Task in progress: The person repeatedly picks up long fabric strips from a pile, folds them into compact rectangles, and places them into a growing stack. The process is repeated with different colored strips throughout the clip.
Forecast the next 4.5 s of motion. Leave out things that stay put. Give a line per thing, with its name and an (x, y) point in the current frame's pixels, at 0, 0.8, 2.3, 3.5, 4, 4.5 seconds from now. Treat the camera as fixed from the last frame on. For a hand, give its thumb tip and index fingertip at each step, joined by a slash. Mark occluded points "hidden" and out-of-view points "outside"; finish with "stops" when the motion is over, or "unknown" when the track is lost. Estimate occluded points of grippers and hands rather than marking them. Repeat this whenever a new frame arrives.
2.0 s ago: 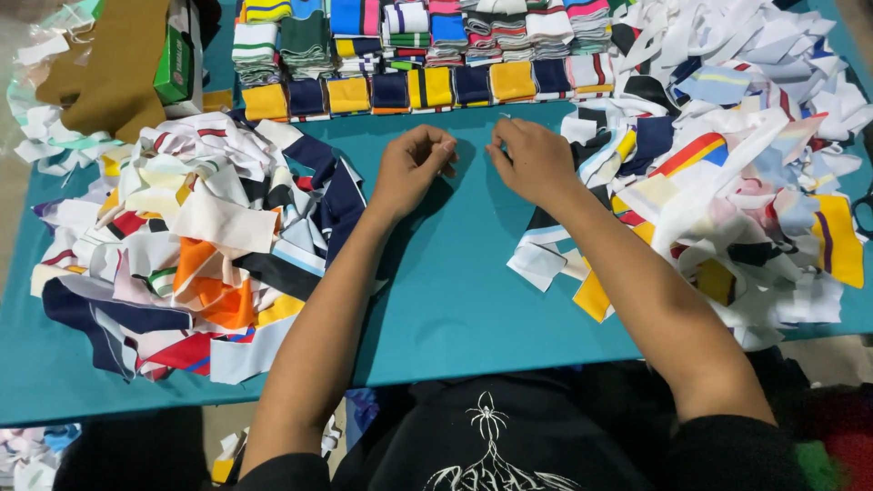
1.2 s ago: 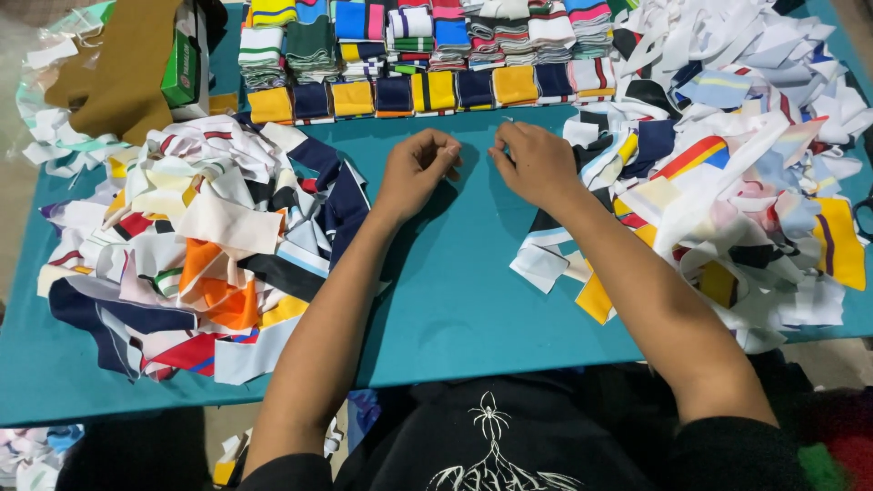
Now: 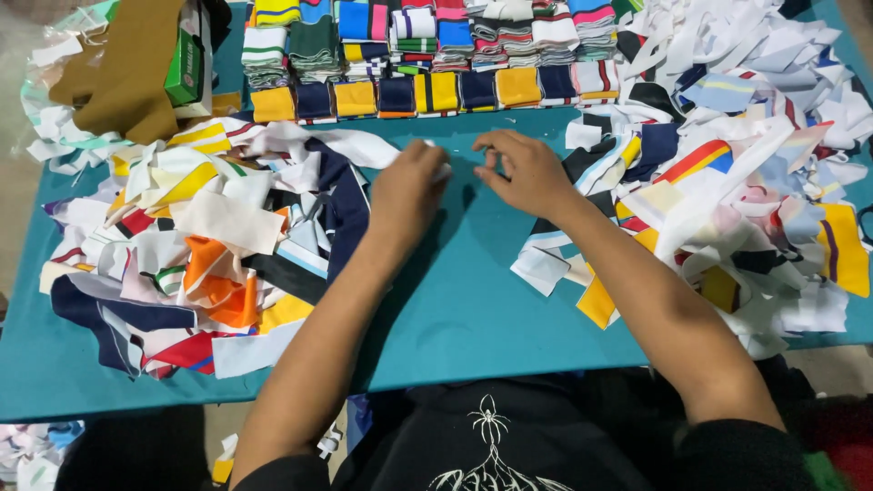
white fabric strip with red stripe: (357, 146) (485, 149) (425, 118) (487, 211) (483, 157) (502, 227)
left hand: (444, 173)/(445, 164) (442, 162)/(444, 172) (260, 85)/(251, 65) (481, 171)/(468, 168) (442, 221)/(446, 218) (455, 213)/(474, 208)
right hand: (483, 166)/(473, 148) (592, 94)/(580, 116) (567, 131)/(566, 134) (475, 182)/(467, 182) (548, 92)/(544, 103) (528, 113)/(520, 110)

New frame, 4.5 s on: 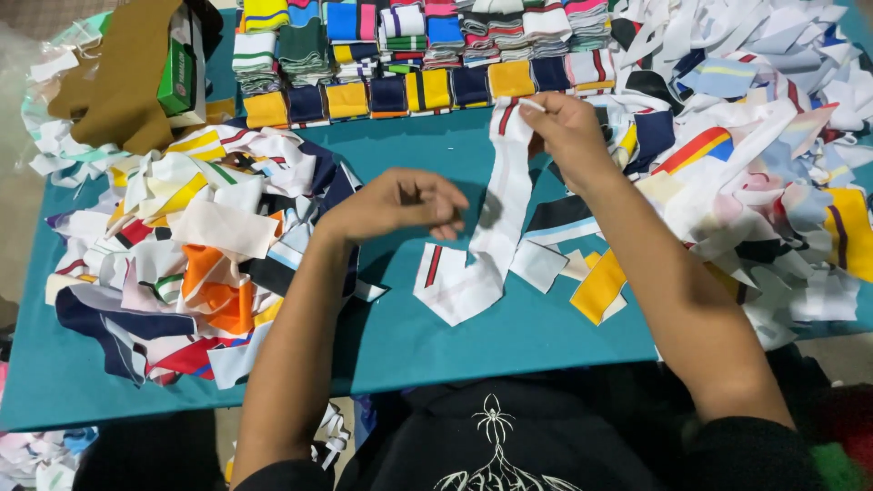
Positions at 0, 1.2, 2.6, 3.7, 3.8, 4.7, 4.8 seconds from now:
left hand: (448, 214)/(468, 208) (461, 160)/(462, 170) (470, 161)/(469, 159) (455, 157)/(464, 151) (446, 155)/(467, 149) (460, 152)/(461, 147) (460, 152)/(460, 146)
right hand: (520, 108)/(512, 106) (482, 159)/(468, 170) (476, 159)/(469, 162) (476, 153)/(472, 146) (484, 153)/(474, 149) (473, 150)/(465, 155) (465, 157)/(461, 160)

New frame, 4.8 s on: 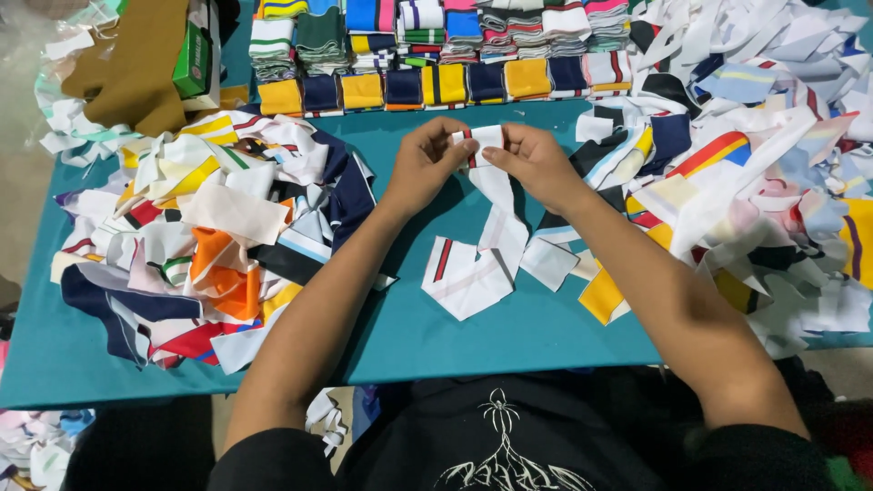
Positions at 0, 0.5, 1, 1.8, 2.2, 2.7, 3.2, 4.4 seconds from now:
white fabric strip with red stripe: (499, 221) (496, 219) (499, 222) (493, 222) (491, 221) (492, 223) (487, 223) (478, 219)
left hand: (474, 143)/(475, 137) (475, 144)/(474, 138) (466, 150)/(481, 147) (488, 150)/(486, 123) (467, 141)/(473, 147) (474, 148)/(478, 148) (467, 140)/(473, 141) (465, 148)/(484, 143)
right hand: (480, 148)/(475, 151) (478, 142)/(478, 140) (497, 148)/(489, 144) (491, 137)/(486, 136) (486, 140)/(479, 141) (488, 135)/(476, 153) (486, 137)/(481, 156) (505, 144)/(489, 142)

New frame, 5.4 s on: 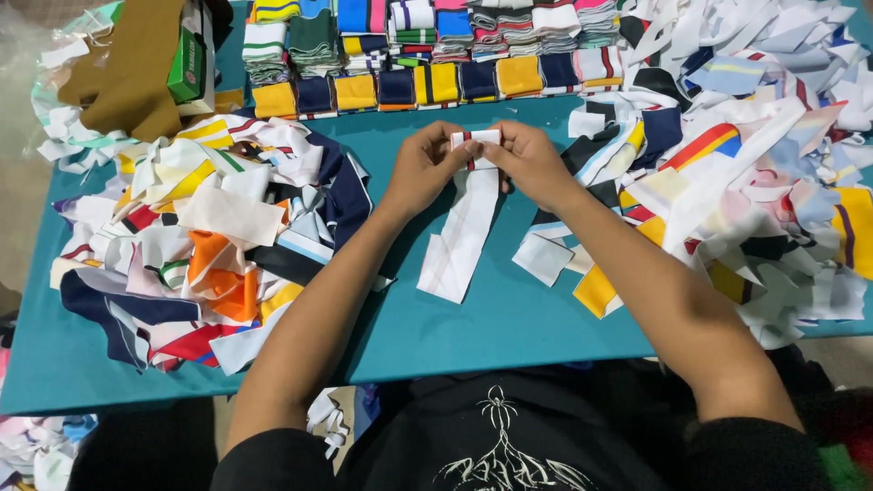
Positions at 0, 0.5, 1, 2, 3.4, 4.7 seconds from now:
white fabric strip with red stripe: (471, 211) (471, 202) (468, 195) (468, 202) (466, 187) (465, 177)
left hand: (475, 144)/(471, 143) (474, 153)/(471, 146) (467, 147)/(471, 138) (476, 143)/(475, 144) (464, 146)/(470, 141) (462, 139)/(465, 115)

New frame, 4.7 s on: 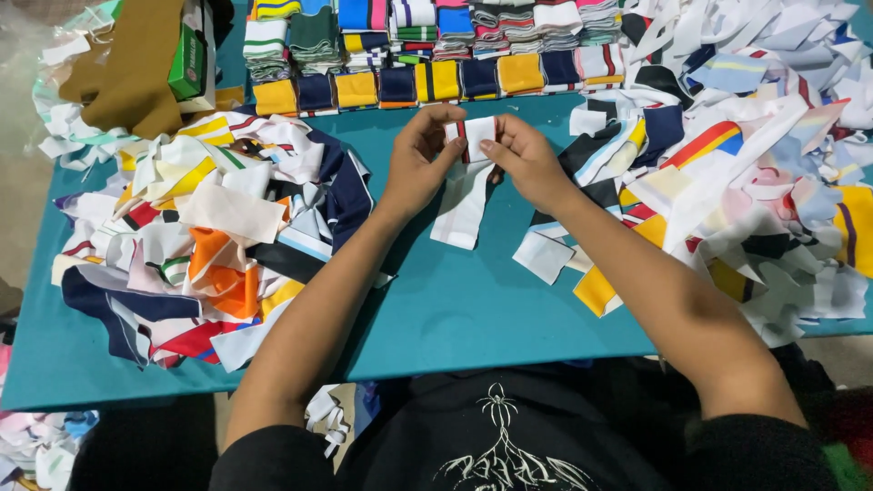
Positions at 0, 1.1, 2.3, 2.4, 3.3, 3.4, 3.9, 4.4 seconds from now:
white fabric strip with red stripe: (467, 175) (474, 161) (478, 163) (478, 163) (486, 151) (486, 151) (484, 141) (484, 155)
left hand: (464, 136)/(466, 112) (466, 141)/(476, 129) (475, 141)/(479, 140) (476, 141)/(476, 141) (476, 139)/(477, 136) (481, 144)/(477, 139) (475, 141)/(476, 132) (479, 151)/(481, 133)
right hand: (481, 142)/(473, 135) (490, 139)/(483, 127) (493, 138)/(485, 142) (491, 138)/(484, 138) (492, 135)/(485, 130) (495, 131)/(490, 127) (495, 136)/(491, 124) (510, 136)/(491, 128)

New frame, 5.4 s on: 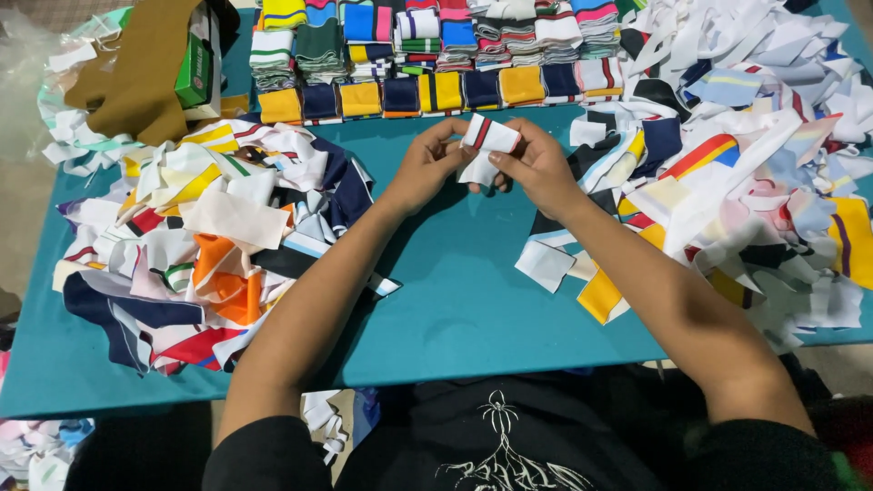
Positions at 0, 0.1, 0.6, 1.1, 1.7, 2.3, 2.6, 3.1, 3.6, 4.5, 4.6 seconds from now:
white fabric strip with red stripe: (488, 143) (487, 146) (488, 156) (494, 145) (512, 72) (510, 76) stops
bunch of multicolored fabric strips: (226, 237) (226, 237) (226, 237) (226, 237) (226, 237) (226, 237) (226, 237) (226, 237) (226, 237) (266, 224) (265, 220)
left hand: (479, 147)/(490, 137) (465, 145)/(481, 138) (480, 156)/(482, 125) (479, 148)/(472, 114) (470, 139)/(465, 109) (469, 138)/(467, 114) (469, 140)/(469, 116) (468, 139)/(472, 122) (478, 152)/(481, 154) (294, 163)/(292, 160) (304, 137)/(296, 155)
right hand: (490, 151)/(491, 142) (494, 150)/(492, 143) (509, 138)/(489, 130) (503, 140)/(498, 141) (525, 54)/(532, 75) (525, 65)/(539, 72) (523, 63)/(528, 62) (500, 85)/(504, 69) (493, 146)/(498, 142) (498, 151)/(499, 146) (498, 154)/(497, 146)

